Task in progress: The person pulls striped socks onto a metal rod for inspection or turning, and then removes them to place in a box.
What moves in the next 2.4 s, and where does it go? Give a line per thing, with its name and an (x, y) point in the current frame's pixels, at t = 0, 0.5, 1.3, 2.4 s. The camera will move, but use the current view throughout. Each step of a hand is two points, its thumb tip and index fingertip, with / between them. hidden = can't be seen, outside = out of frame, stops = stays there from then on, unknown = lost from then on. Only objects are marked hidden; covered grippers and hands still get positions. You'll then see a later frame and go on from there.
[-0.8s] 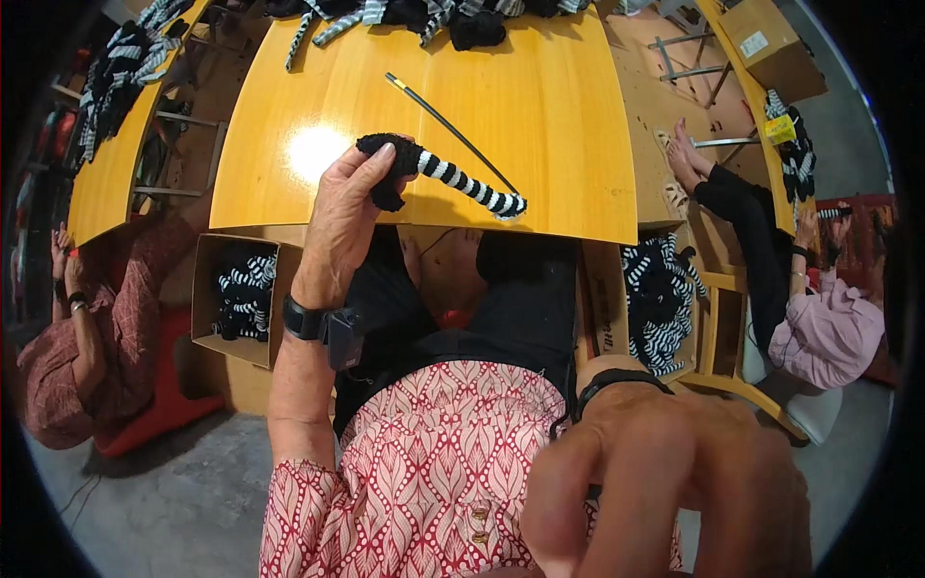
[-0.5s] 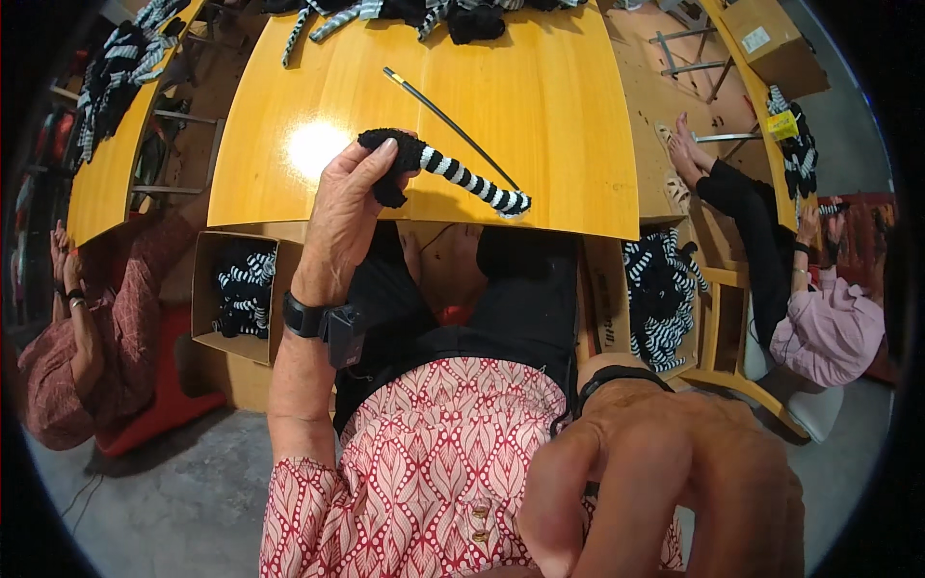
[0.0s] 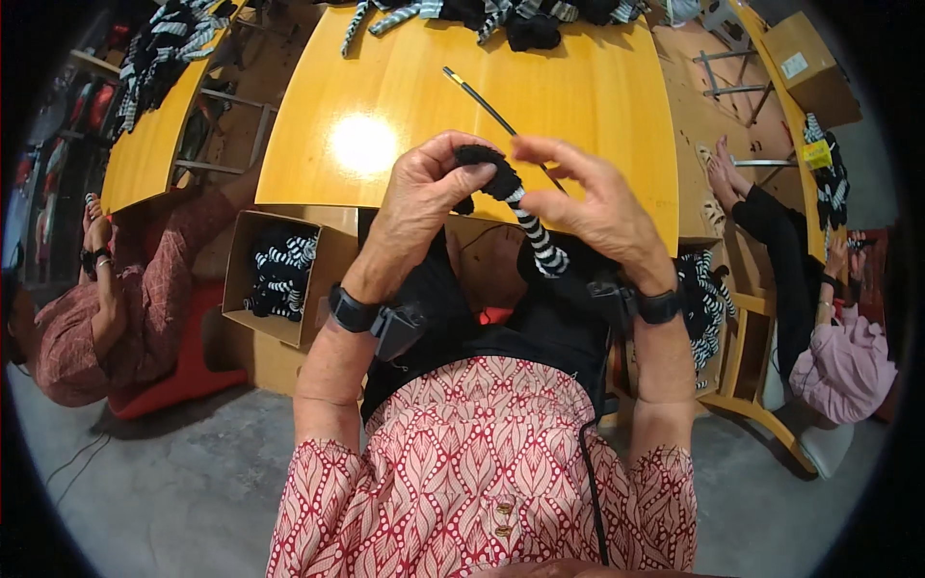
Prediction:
black-and-white striped sock: (517, 202) (496, 194) (536, 197) (272, 197)
left hand: (488, 167)/(496, 153) (456, 150)/(461, 138) (477, 170)/(481, 154) (262, 194)/(268, 185)
right hand: (532, 188)/(525, 147) (551, 261)/(548, 276) (558, 149)/(548, 152) (502, 42)/(499, 37)

